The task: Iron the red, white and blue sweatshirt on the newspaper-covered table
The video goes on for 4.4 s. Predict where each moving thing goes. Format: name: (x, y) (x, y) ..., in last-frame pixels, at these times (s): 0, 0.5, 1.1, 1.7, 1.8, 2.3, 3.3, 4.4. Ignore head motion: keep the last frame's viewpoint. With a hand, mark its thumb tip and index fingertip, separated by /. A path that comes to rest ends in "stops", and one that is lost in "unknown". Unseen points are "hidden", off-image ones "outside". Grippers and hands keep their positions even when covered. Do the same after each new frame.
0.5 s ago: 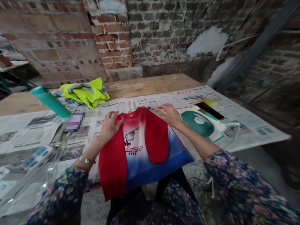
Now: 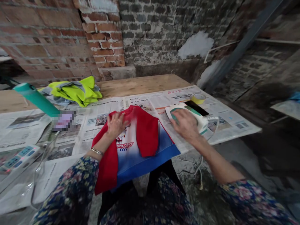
teal and white steam iron: (190, 119) (190, 119) (190, 119) (185, 123) (185, 123) (155, 129) (152, 141) (169, 138)
red, white and blue sweatshirt: (134, 145) (131, 149) (130, 138) stops
left hand: (125, 122)/(123, 117) (109, 117)/(108, 117) (118, 124)/(121, 119) (125, 133)/(126, 125) (125, 133)/(126, 125) (148, 154)/(149, 146) (150, 159)/(149, 150) (134, 168)/(135, 162)
right hand: (169, 120)/(167, 116) (135, 121)/(134, 117) (156, 110)/(155, 103) (176, 109)/(185, 110) (177, 109)/(184, 110) (153, 119)/(151, 110) (145, 130)/(141, 122) (166, 129)/(164, 119)

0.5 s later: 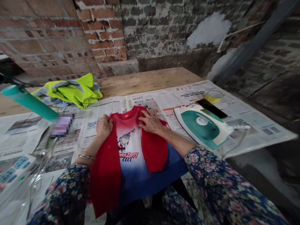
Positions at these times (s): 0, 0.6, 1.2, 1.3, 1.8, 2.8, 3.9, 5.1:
teal and white steam iron: (203, 127) (203, 127) (202, 129) (201, 130) (168, 142) (164, 156) (184, 151) (178, 184)
red, white and blue sweatshirt: (136, 156) (135, 146) stops
left hand: (111, 119)/(110, 119) (121, 127)/(125, 121) (129, 137)/(130, 128) (129, 137)/(129, 128) (156, 164)/(157, 154) (158, 170)/(157, 160) (140, 181)/(141, 173) (118, 175)/(118, 173)
right hand: (140, 124)/(138, 119) (165, 112)/(164, 103) (189, 111)/(199, 112) (190, 110)/(199, 111) (162, 126)/(159, 114) (153, 138)/(148, 128) (179, 137)/(175, 124) (167, 157)/(159, 143)

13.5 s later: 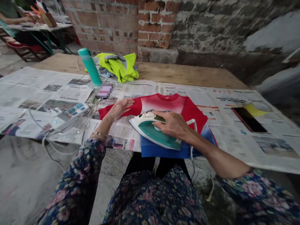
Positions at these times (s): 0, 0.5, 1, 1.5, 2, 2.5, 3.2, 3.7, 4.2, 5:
teal and white steam iron: (157, 131) (157, 135) (153, 132) (159, 151) (196, 159) (178, 153) (231, 177) (238, 158) (230, 158) (232, 159)
left hand: (127, 99)/(134, 103) (142, 109)/(145, 103) (141, 105)/(146, 100) (141, 105)/(146, 101) (143, 103)/(144, 99) (139, 139)/(143, 128) (136, 138)/(142, 128) (135, 138)/(141, 129) (180, 131)/(193, 134) (180, 129)/(192, 132)
right hand: (153, 122)/(148, 113) (152, 128)/(146, 119) (149, 126)/(144, 116) (161, 147)/(152, 134) (202, 154)/(195, 138) (181, 154)/(176, 138) (242, 168)/(236, 151) (245, 149)/(243, 136) (239, 148)/(239, 136) (243, 149)/(241, 138)

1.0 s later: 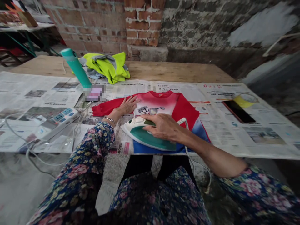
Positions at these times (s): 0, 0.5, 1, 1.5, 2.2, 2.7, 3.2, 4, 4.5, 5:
teal and white steam iron: (149, 134) (156, 153) (193, 158) (175, 153) (228, 172) (232, 152) (225, 152) stops
left hand: (135, 106)/(140, 100) (135, 106)/(140, 101) (137, 103)/(138, 100) (135, 142)/(138, 130) (132, 141)/(137, 130) (131, 141)/(137, 131) (175, 130)/(188, 132) (175, 128)/(188, 130) (173, 129)/(182, 132) (176, 132)/(185, 134)
right hand: (144, 127)/(138, 118) (157, 149)/(148, 136) (198, 152)/(190, 136) (177, 154)/(172, 137) (237, 162)/(230, 146) (238, 143)/(235, 130) (232, 142)/(231, 131) (237, 143)/(233, 132) stops

